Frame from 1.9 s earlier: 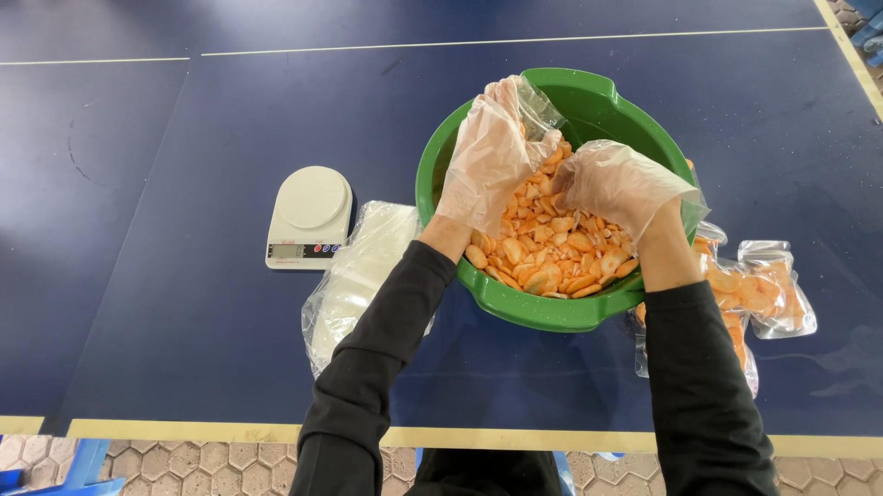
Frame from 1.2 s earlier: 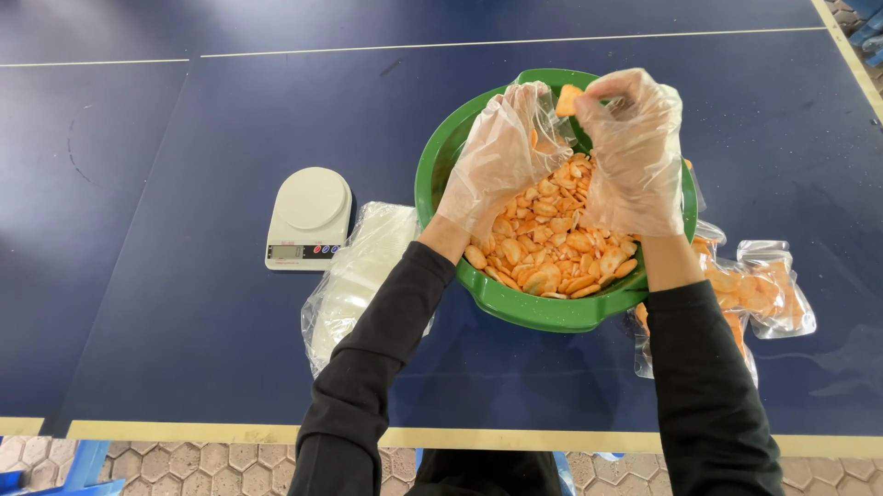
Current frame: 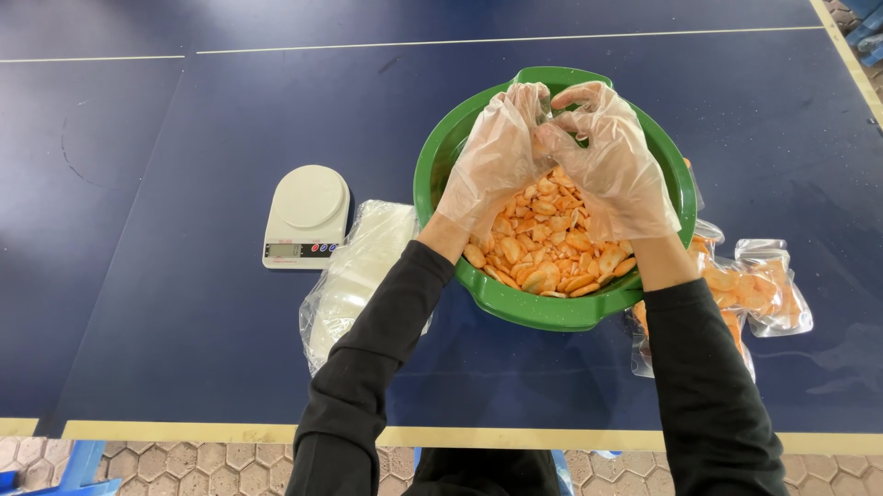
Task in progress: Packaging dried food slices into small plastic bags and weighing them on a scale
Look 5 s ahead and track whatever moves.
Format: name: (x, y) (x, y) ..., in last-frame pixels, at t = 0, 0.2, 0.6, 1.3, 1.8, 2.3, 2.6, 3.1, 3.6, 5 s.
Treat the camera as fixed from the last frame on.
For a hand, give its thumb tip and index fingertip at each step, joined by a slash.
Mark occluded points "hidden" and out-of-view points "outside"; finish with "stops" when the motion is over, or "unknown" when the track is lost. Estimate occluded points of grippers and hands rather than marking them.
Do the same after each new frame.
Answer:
small clear zip bag of orange slices: (548, 138) (550, 134) (559, 136) (553, 144) (552, 146) (566, 123) (552, 124) (547, 137) (550, 129) (547, 129)
left hand: (572, 148)/(549, 99) (587, 154)/(552, 102) (556, 107)/(551, 116) (552, 104)/(546, 119) (558, 110)/(551, 122) (533, 113)/(534, 127) (527, 100)/(523, 118) (525, 102)/(521, 118) (525, 100)/(525, 115) (516, 96)/(518, 112)
right hand: (545, 126)/(545, 142) (564, 111)/(560, 121) (587, 96)/(573, 118) (561, 112)/(558, 123) (559, 112)/(564, 111) (588, 89)/(578, 114) (565, 111)/(564, 130) (567, 112)/(565, 135) (568, 108)/(564, 141) (580, 94)/(569, 103)

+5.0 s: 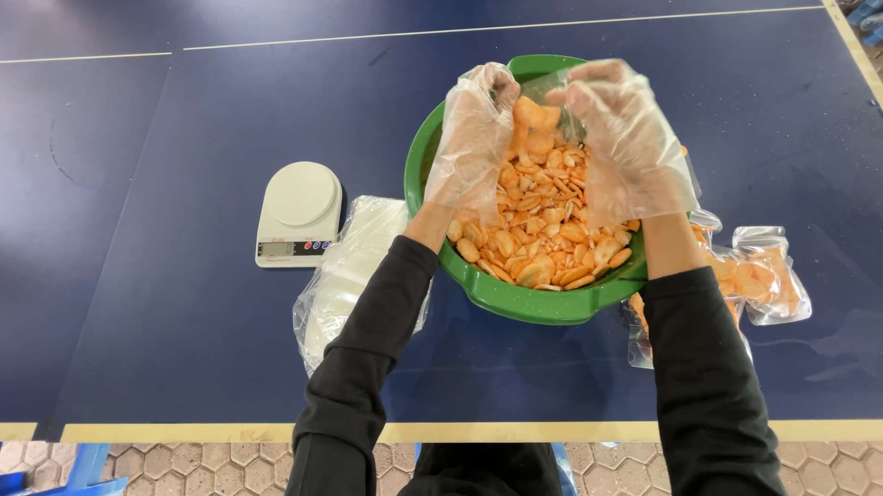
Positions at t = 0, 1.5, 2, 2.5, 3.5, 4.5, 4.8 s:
small clear zip bag of orange slices: (538, 120) (536, 129) (534, 107) (533, 103) (539, 111) (525, 107) (533, 112)
orange dried food slice: hidden hidden hidden hidden hidden (549, 173) (589, 79)
left hand: (506, 86)/(508, 103) (514, 96)/(522, 100) (493, 88)/(502, 93) (493, 88)/(504, 93) (516, 111)/(513, 70) (540, 115)/(513, 62) (546, 121)/(522, 73)
right hand: (570, 83)/(560, 92) (568, 86)/(561, 94) (549, 181)/(553, 181) (548, 220)/(549, 205) (572, 90)/(572, 99) (544, 180)/(548, 171) (580, 76)/(597, 61)

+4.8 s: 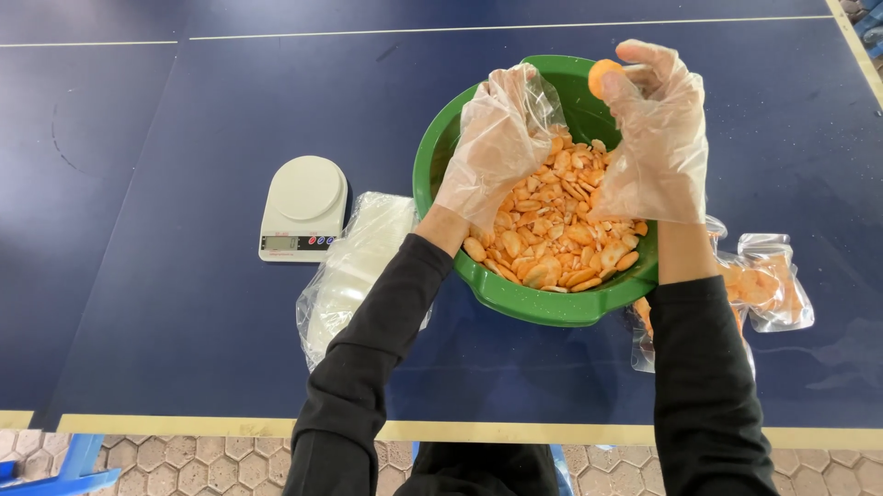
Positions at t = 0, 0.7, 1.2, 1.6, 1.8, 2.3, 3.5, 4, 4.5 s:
small clear zip bag of orange slices: (544, 110) (550, 119) (552, 120) (552, 123) (552, 125) (554, 130) (300, 117) (290, 181) (289, 186)
left hand: (557, 120)/(534, 71) (562, 123)/(538, 78) (560, 121)/(545, 79) (566, 133)/(543, 90) (568, 118)/(546, 97) (586, 147)/(552, 97) (243, 107)/(250, 108) (225, 179)/(236, 203) (166, 204)/(150, 195)
right hand: (596, 75)/(613, 60) (573, 90)/(566, 117) (580, 89)/(553, 115) (577, 94)/(558, 99) (579, 93)/(548, 111) (559, 106)/(555, 137) (645, 56)/(624, 59) (631, 64)/(613, 68) (633, 68)/(614, 76)

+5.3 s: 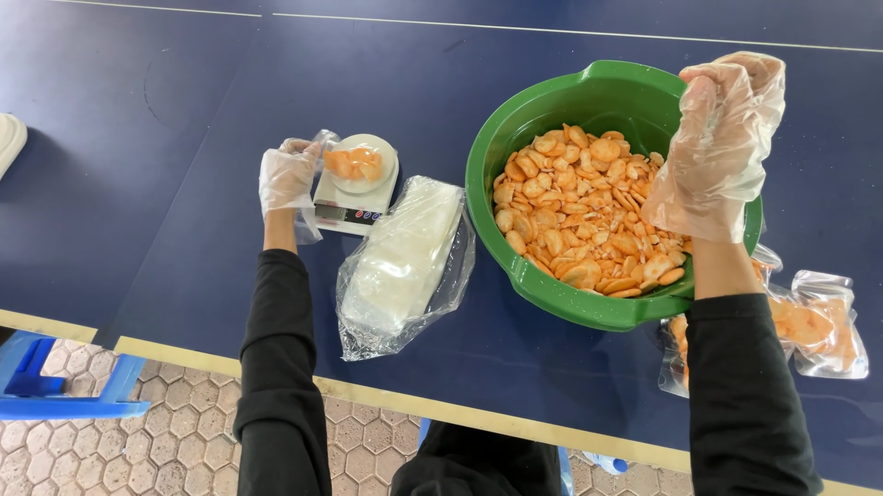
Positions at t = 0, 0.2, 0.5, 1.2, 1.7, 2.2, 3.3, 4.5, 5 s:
small clear zip bag of orange slices: (350, 163) (369, 168) (368, 170) (487, 109) (607, 140) stops
left hand: (317, 142)/(316, 155) (323, 143)/(321, 153) (338, 142)/(326, 160) (480, 60)/(488, 59) (629, 79)/(624, 92) (620, 88)/(612, 101) (617, 101)/(612, 111) stops
right hand: (706, 75)/(682, 84) (706, 74)/(685, 83) (707, 77)/(685, 85) (675, 92)/(653, 100) (648, 91)/(649, 119) (643, 97)/(648, 120) (643, 110)/(639, 121) stops

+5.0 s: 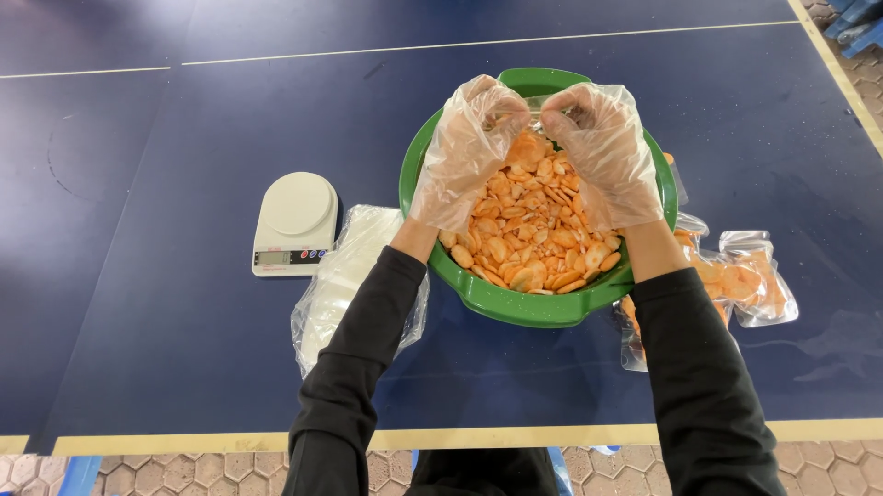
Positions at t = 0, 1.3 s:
small clear zip bag of orange slices: (528, 143) (812, 212)
left hand: (524, 110)/(520, 119) (522, 133)/(512, 149)
right hand: (541, 111)/(542, 120) (875, 164)/(871, 178)

